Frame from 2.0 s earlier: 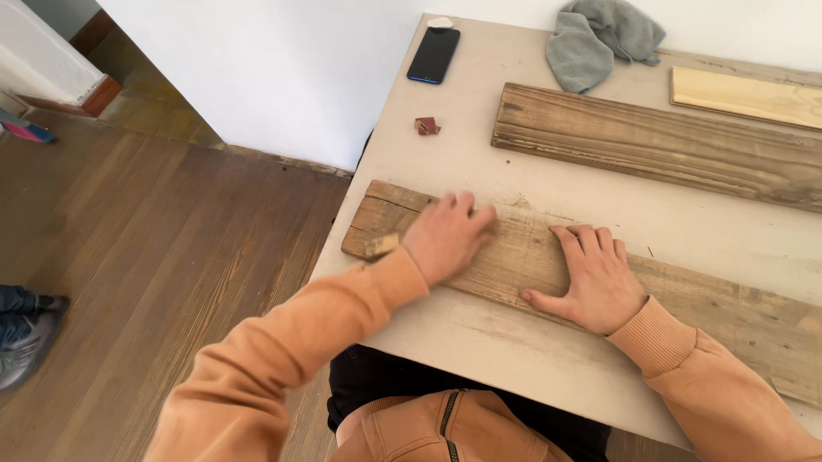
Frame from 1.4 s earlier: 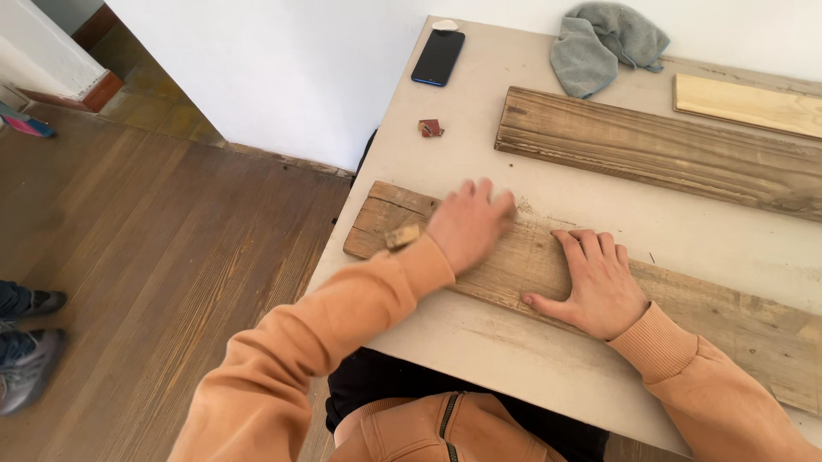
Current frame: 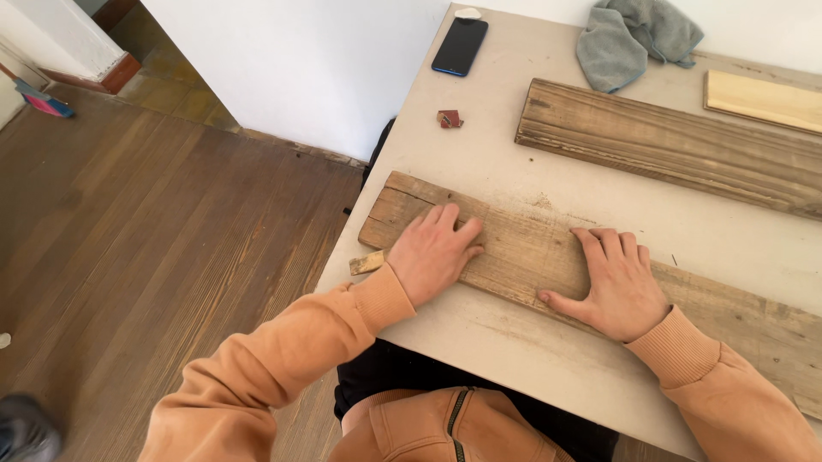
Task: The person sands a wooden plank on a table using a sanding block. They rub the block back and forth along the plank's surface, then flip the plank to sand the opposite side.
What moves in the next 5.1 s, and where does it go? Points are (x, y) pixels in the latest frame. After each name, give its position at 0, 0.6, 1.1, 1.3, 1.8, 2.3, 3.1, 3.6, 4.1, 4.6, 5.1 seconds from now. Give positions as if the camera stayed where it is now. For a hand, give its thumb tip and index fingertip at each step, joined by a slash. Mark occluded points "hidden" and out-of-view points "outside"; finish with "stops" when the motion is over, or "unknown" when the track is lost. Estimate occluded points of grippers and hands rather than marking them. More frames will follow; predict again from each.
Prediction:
wooden sanding block with red sandpaper: (375, 261) (373, 228) (376, 228) (370, 267) (378, 261) (375, 229) (366, 262) (358, 264) (363, 244) (376, 277) (371, 254)
left hand: (480, 248)/(472, 228) (473, 202)/(460, 186) (471, 203)/(458, 188) (474, 249)/(463, 231) (481, 246)/(473, 227) (473, 208)/(461, 189) (470, 248)/(464, 226) (460, 255)/(455, 237) (465, 230)/(458, 209) (479, 274)/(479, 260) (471, 244)/(466, 224)
right hand: (543, 297)/(573, 231) (543, 297)/(572, 232) (536, 349)/(546, 241) (537, 330)/(548, 236) (540, 328)/(547, 234) (540, 322)/(549, 230) stops

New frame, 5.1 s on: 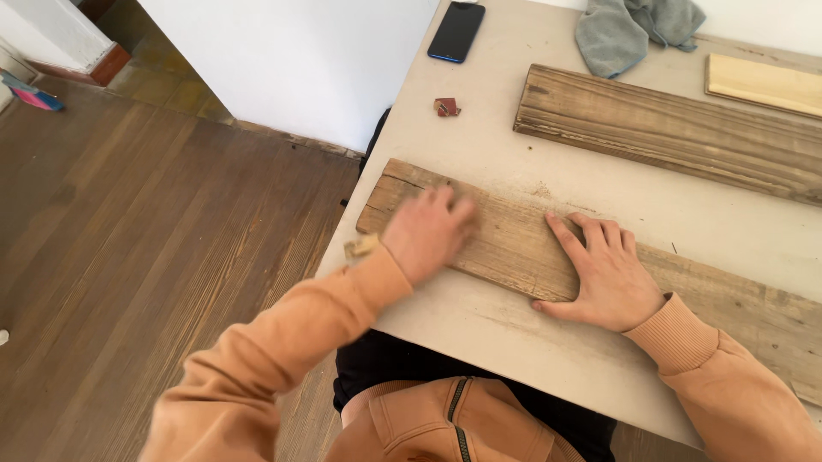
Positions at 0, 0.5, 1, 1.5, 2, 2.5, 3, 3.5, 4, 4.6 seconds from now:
wooden sanding block with red sandpaper: (369, 244) (375, 257) (406, 277) (396, 253) (416, 292) (381, 262) (376, 285) (371, 291) (369, 307) (340, 246)
weathered wooden plank with cracked end: (555, 255) (558, 257) (559, 255) (562, 254) (561, 257) (549, 258) (562, 266) (534, 281) stops
left hand: (470, 233)/(465, 212) (479, 235)/(470, 213) (518, 283)/(511, 258) (502, 237)/(494, 216) (526, 290)/(521, 265) (488, 240)/(475, 229) (479, 270)/(474, 259) (468, 286)/(474, 273) (460, 281)/(466, 275) (431, 281)/(421, 261)
right hand: (538, 310)/(548, 216) (537, 309)/(549, 216) (539, 308)/(550, 215) (539, 307)/(551, 213) (537, 308)/(549, 216) (536, 310)/(551, 216) (558, 326)/(560, 218) (517, 324)/(522, 226) stops

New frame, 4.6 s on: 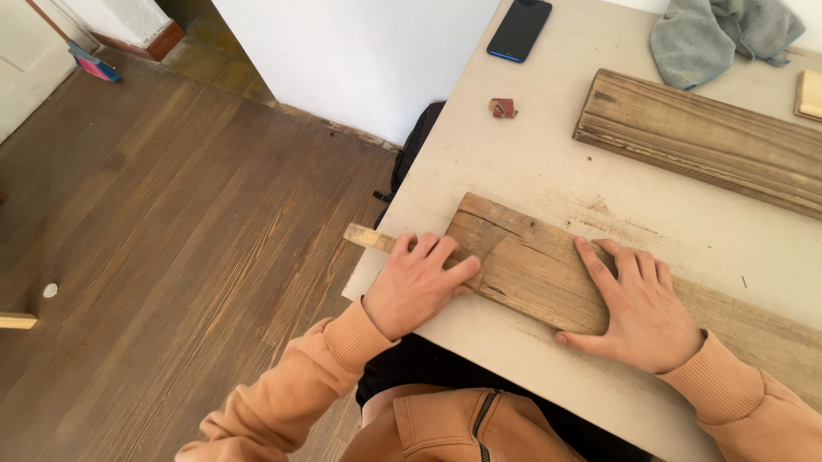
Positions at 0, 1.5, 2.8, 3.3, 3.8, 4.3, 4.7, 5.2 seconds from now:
wooden sanding block with red sandpaper: (383, 243) (407, 340) (403, 335) (428, 310) (403, 340) (446, 295) (491, 249) (544, 260)
weathered wooden plank with cracked end: (581, 294) (594, 306) (601, 310) (596, 309) (606, 313) (602, 311) (601, 311) (734, 347)
left hand: (473, 288)/(466, 267) (512, 288)/(494, 276) (504, 272)/(488, 260) (522, 246)/(503, 241) (503, 279)/(486, 272) (498, 280)/(491, 260) (492, 204)/(508, 183) (526, 200)/(542, 174)
right hand: (558, 340)/(580, 239) (556, 345)/(578, 242) (555, 343)/(578, 242) (555, 344)/(576, 243) (552, 344)/(576, 243) (553, 345)/(576, 243) (553, 346)/(570, 247) (532, 304)/(543, 313)

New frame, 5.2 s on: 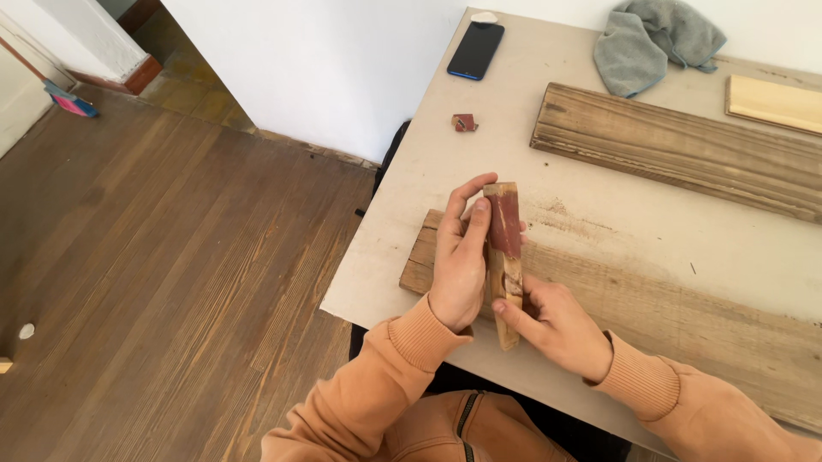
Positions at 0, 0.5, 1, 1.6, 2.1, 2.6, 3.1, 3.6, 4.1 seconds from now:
wooden sanding block with red sandpaper: (505, 259) (530, 279) (463, 229) (461, 235) (483, 238) (481, 216) (481, 216) (467, 227) (478, 214)
weathered wooden plank with cracked end: (604, 308) (604, 308) (604, 308) (619, 297) (624, 294) (637, 299) stops
left hand: (481, 205)/(494, 181) (509, 220)/(524, 205) (479, 229)/(478, 192) (476, 263)/(479, 233) (482, 248)/(485, 225) (494, 232)/(494, 207) (489, 236)/(491, 210) (474, 245)/(478, 220) (487, 230)/(488, 205)
right hand: (500, 302)/(511, 310) (546, 262)/(508, 299) (518, 283)/(519, 243) (495, 328)/(522, 233) stops

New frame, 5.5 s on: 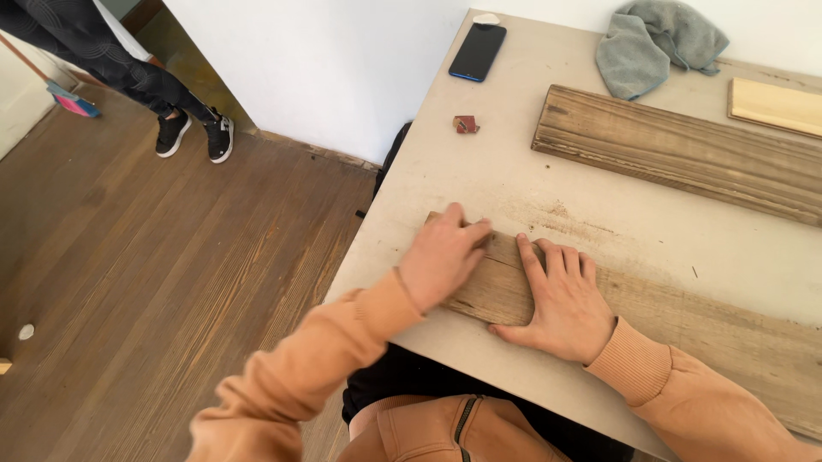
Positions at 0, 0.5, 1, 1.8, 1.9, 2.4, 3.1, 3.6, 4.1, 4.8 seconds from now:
wooden sanding block with red sandpaper: (483, 239) (398, 212) (372, 204) (375, 210) (393, 216) (385, 206) (377, 203) (361, 206) (340, 237) (338, 273)
left hand: (481, 253)/(489, 228) (465, 234)/(484, 213) (445, 223)/(462, 201) (453, 230)/(469, 209) (468, 242)/(488, 221) (462, 226)/(476, 205) (454, 227)/(471, 204) (439, 223)/(453, 200) (421, 247)/(433, 225) (427, 257)/(433, 230)

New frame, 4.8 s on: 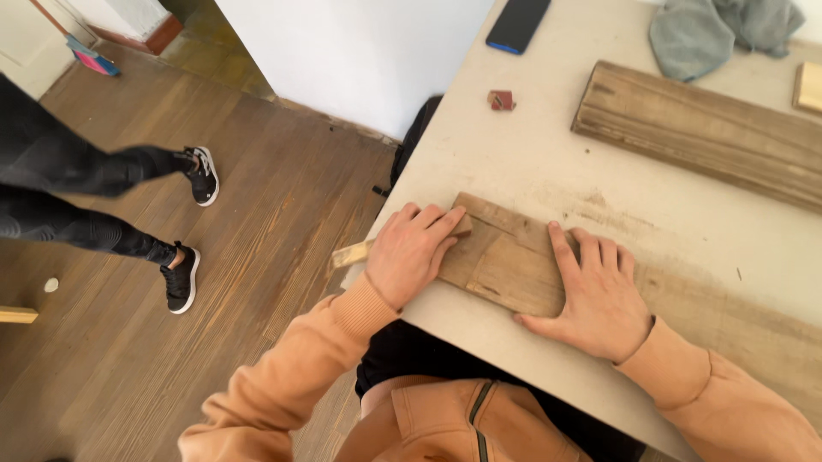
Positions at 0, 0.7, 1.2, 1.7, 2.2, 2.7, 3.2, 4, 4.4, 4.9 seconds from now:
wooden sanding block with red sandpaper: (362, 250) (363, 258) (367, 254) (365, 272) (363, 283) (357, 296) (365, 264) (366, 254) (368, 261) (356, 293)
left hand: (455, 239)/(463, 211) (457, 241)/(466, 216) (460, 232)/(469, 206) (458, 250)/(466, 223) (455, 257)/(463, 232) (448, 263)/(453, 234) (458, 239)/(465, 212) (456, 222)/(459, 195) (459, 228)/(462, 202) (448, 260)/(454, 231)

